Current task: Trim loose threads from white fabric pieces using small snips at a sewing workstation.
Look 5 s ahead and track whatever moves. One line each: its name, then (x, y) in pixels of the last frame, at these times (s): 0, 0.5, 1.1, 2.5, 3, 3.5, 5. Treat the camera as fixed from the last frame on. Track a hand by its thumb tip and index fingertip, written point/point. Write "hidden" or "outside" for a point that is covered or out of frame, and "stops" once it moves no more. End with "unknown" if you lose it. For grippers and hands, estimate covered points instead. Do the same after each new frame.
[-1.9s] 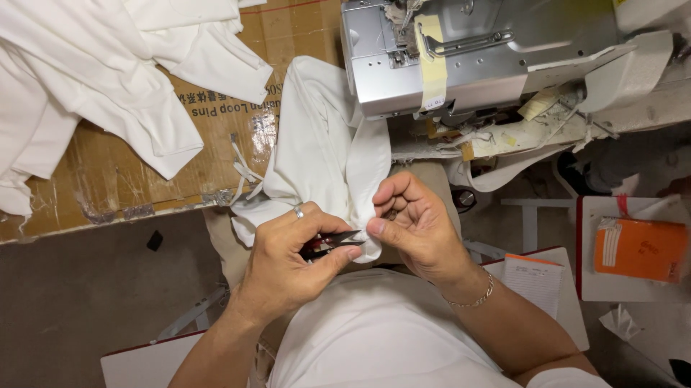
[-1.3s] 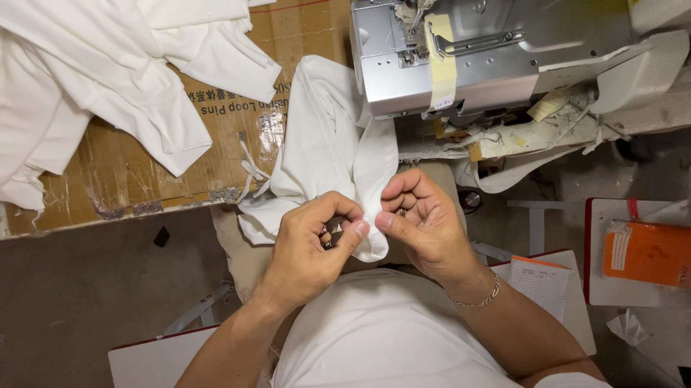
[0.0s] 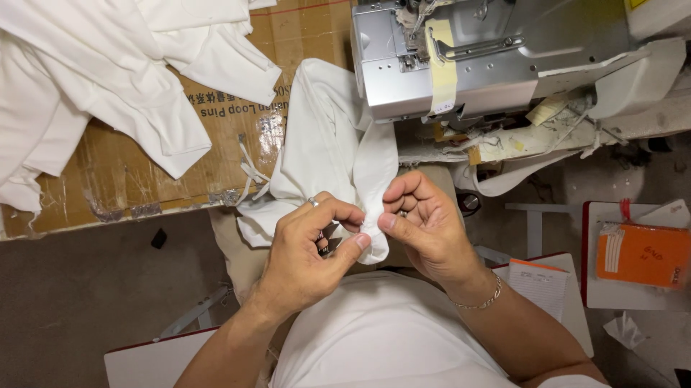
small black thread snips: (323, 240) (323, 240) (350, 248) (346, 240) (346, 239) (348, 244) (360, 241)
left hand: (367, 236)/(362, 225) (363, 233)/(361, 223) (361, 219)/(357, 226) (360, 243)/(362, 215) (358, 244)/(361, 217) (361, 252)/(365, 223) (359, 244)/(366, 224)
right hand: (383, 216)/(389, 195) (383, 216)/(389, 196) (380, 220)/(391, 197) (385, 229)/(386, 191) (384, 230)/(385, 195) (385, 236)/(383, 195) (385, 241)/(383, 203)

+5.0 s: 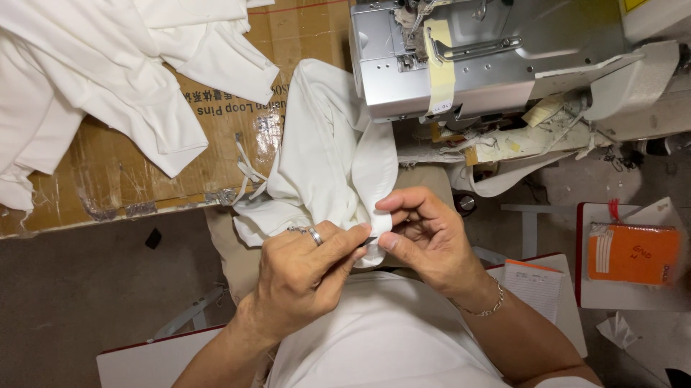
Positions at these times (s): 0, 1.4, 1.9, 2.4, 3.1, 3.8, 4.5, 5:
small black thread snips: (361, 245) (349, 250) (349, 250) (349, 251) (338, 249) (351, 248) stops
left hand: (359, 248)/(367, 228) (357, 259)/(367, 231) (356, 261)/(364, 230) (355, 260)/(363, 231) (350, 256)/(350, 225) (361, 255)/(362, 228) (362, 254)/(362, 228) (360, 258)/(363, 234)

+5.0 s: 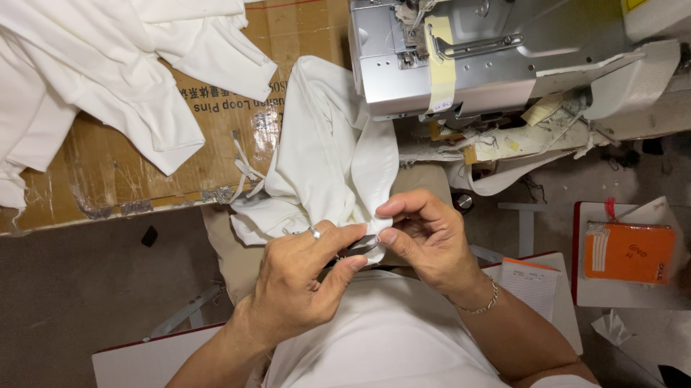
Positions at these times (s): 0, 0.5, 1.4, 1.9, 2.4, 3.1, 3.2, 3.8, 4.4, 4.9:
small black thread snips: (353, 249) (339, 254) (362, 225) (339, 227) (368, 223) (350, 243) stops
left hand: (361, 257)/(364, 233) (368, 264)/(348, 254) (374, 231)/(367, 220) (354, 232)/(346, 205) (368, 227)/(368, 207) (364, 248)/(364, 218) (366, 247)/(366, 218) (366, 248)/(367, 218) (360, 253)/(366, 222) (365, 254)/(366, 225)
right hand: (384, 239)/(385, 213) (376, 244)/(375, 213) (388, 230)/(389, 202) (397, 222)/(396, 197) (392, 225)/(393, 200) (394, 225)/(394, 199) (394, 226)/(394, 200) (392, 227)/(392, 198) (390, 229)/(389, 198) (388, 232)/(387, 202)

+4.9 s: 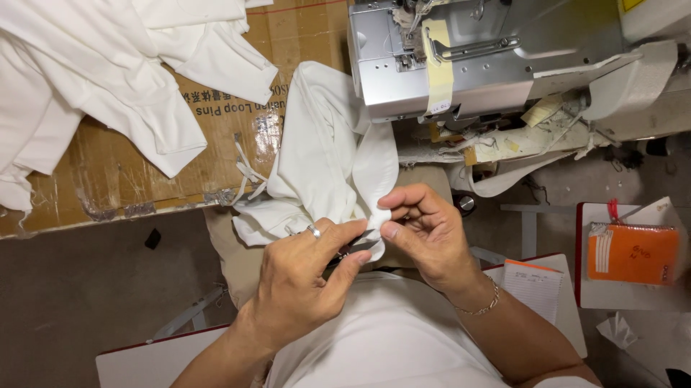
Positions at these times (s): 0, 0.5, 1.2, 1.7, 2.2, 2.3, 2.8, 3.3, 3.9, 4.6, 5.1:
small black thread snips: (350, 247) (351, 248) (360, 259) (348, 257) stops
left hand: (362, 254)/(363, 225) (361, 257)/(365, 228) (366, 268)/(370, 236) (364, 263)/(366, 235) (362, 263)/(366, 234) (362, 263)/(366, 234) (357, 265)/(364, 236) (357, 262)/(362, 230) (359, 260)/(363, 230) (351, 268)/(362, 244) (354, 267)/(364, 246)
right hand: (386, 233)/(385, 204) (387, 239)/(386, 207) (390, 243)/(382, 204) (387, 238)/(388, 214) (388, 241)/(389, 220) (388, 241)/(389, 220) (384, 245)/(382, 224) (382, 240)/(386, 213) (383, 241)/(387, 215) (376, 247)/(380, 222) (377, 249)/(381, 222)

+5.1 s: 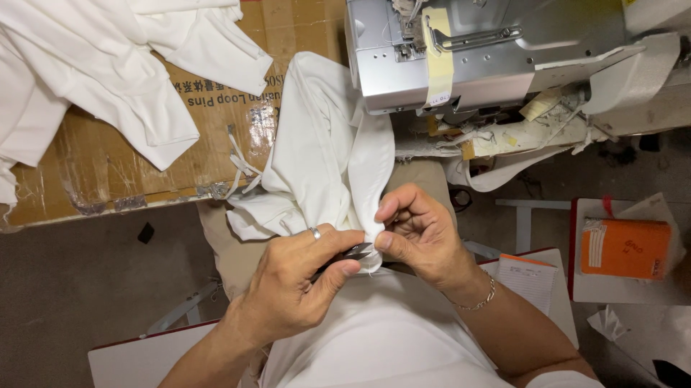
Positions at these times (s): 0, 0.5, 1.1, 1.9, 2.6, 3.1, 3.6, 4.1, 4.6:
small black thread snips: (350, 254) (347, 254) (353, 261) (347, 244) (335, 223) (354, 232) (323, 229) (336, 227) (326, 217)
left hand: (355, 263)/(365, 241) (364, 257)/(359, 247) (366, 257)/(364, 253) (354, 247)/(354, 241) (371, 240)/(356, 213) (363, 232)/(364, 215) (348, 226)/(352, 201) (375, 240)/(353, 222) (352, 208)/(345, 214)
right hand: (378, 245)/(382, 217) (380, 246)/(384, 218) (377, 239)/(380, 216) (371, 241)/(377, 214) (382, 224)/(385, 197) (381, 229)/(382, 198) (381, 229)/(383, 197) (382, 219)/(386, 192) (386, 215)/(392, 191)

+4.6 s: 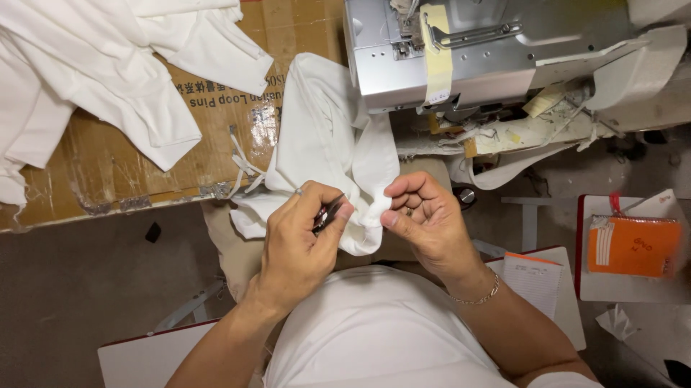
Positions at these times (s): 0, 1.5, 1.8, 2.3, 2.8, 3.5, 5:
small black thread snips: (327, 214) (344, 241) (344, 234) (332, 217) (351, 226) (363, 218) (360, 213)
left hand: (352, 205)/(346, 212) (359, 245)/(361, 222) (362, 236)/(352, 226) (352, 215)/(349, 215) (360, 234)/(349, 208) (361, 227)/(357, 202) (355, 224)/(354, 201)
right hand: (387, 213)/(393, 189) (385, 224)/(390, 194) (383, 227)/(389, 195) (385, 217)/(392, 188) (386, 215)/(384, 191) (380, 216)/(377, 192) (377, 217)/(382, 196)

